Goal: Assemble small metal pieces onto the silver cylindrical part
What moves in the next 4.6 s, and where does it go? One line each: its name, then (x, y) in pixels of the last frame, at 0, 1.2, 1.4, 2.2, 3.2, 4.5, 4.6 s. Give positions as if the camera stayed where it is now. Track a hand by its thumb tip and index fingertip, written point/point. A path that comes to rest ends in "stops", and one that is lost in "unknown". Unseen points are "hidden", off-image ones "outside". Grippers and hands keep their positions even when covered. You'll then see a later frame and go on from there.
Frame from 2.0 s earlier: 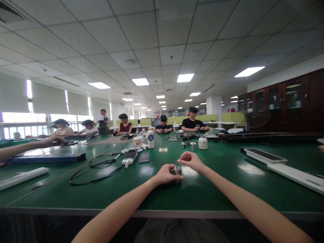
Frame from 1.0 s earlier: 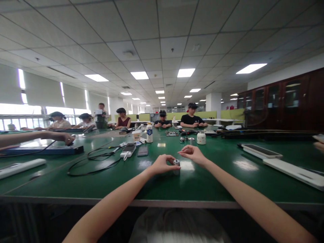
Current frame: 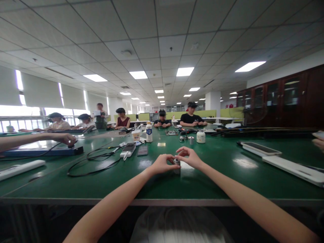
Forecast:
left hand: (180, 168)/(178, 162) (179, 166)/(179, 162) (178, 166)/(178, 162) (178, 166)/(178, 161) (173, 152)/(174, 152) (177, 158)/(177, 158) (177, 158)/(177, 157)
right hand: (176, 158)/(177, 153) (180, 155)/(181, 151) (175, 157)/(176, 154) (176, 157)/(175, 156) (181, 151)/(184, 154) (179, 154)/(181, 157) (179, 154)/(181, 157)

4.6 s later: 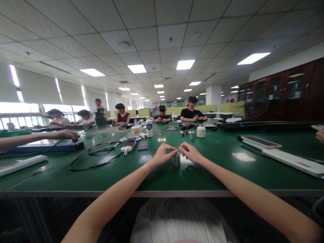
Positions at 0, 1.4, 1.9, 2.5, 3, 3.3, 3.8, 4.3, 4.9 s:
left hand: (177, 151)/(178, 151) (170, 154)/(169, 151) (173, 151)/(171, 148) (178, 152)/(177, 149) (176, 150)/(175, 147) (178, 153)/(177, 148) (168, 158)/(168, 154) (172, 149)/(171, 144) (177, 154)/(177, 147)
right hand: (179, 148)/(181, 150) (175, 161)/(175, 160) (175, 161)/(175, 159) (175, 161)/(172, 155) (175, 161)/(174, 159) (175, 161)/(173, 157) (175, 162)/(175, 160) (175, 161)/(174, 159) (175, 161)/(172, 153)

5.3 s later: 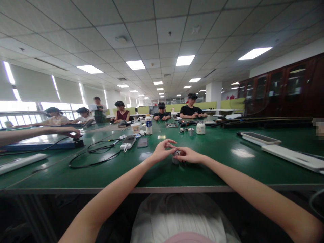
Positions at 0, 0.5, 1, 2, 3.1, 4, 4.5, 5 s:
left hand: (177, 151)/(176, 144) (168, 154)/(167, 149) (175, 146)/(173, 140) (176, 148)/(174, 143) (174, 148)/(172, 144) (176, 149)/(176, 145) (172, 146)/(170, 143) (170, 150)/(169, 148)

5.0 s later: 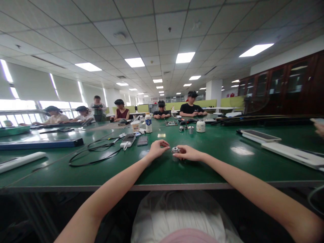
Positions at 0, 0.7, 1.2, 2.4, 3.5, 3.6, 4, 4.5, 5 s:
left hand: (170, 148)/(169, 146) (177, 147)/(177, 145) (177, 146)/(175, 143) (176, 146)/(177, 144) (181, 157)/(178, 154) (180, 158)/(178, 154) (179, 156)/(180, 153) (178, 156)/(179, 151) (179, 157)/(177, 153)
right hand: (174, 156)/(174, 154) (174, 156)/(172, 148) (174, 156)/(173, 152) (174, 156)/(172, 149) (176, 149)/(175, 149) (176, 148)/(175, 148) (177, 144)/(176, 145) (182, 153)/(180, 148) (176, 144)/(177, 141)

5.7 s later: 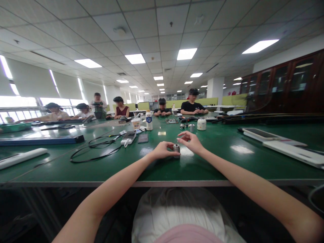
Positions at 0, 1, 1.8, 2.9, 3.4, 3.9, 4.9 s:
left hand: (180, 155)/(178, 150) (177, 151)/(176, 146) (177, 147)/(175, 143) stops
right hand: (178, 139)/(179, 136) (174, 142)/(172, 135) (182, 147)/(180, 139) (174, 141)/(174, 133) (181, 144)/(180, 136) (180, 141)/(179, 133) (179, 129)/(181, 137)

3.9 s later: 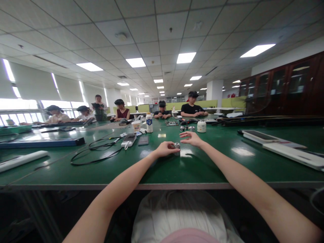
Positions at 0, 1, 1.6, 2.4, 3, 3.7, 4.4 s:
right hand: (181, 143)/(180, 135) (179, 131)/(182, 139) (175, 142)/(175, 141) (181, 142)/(180, 138) (185, 149)/(183, 143) (176, 143)/(175, 136) (175, 144)/(174, 136)

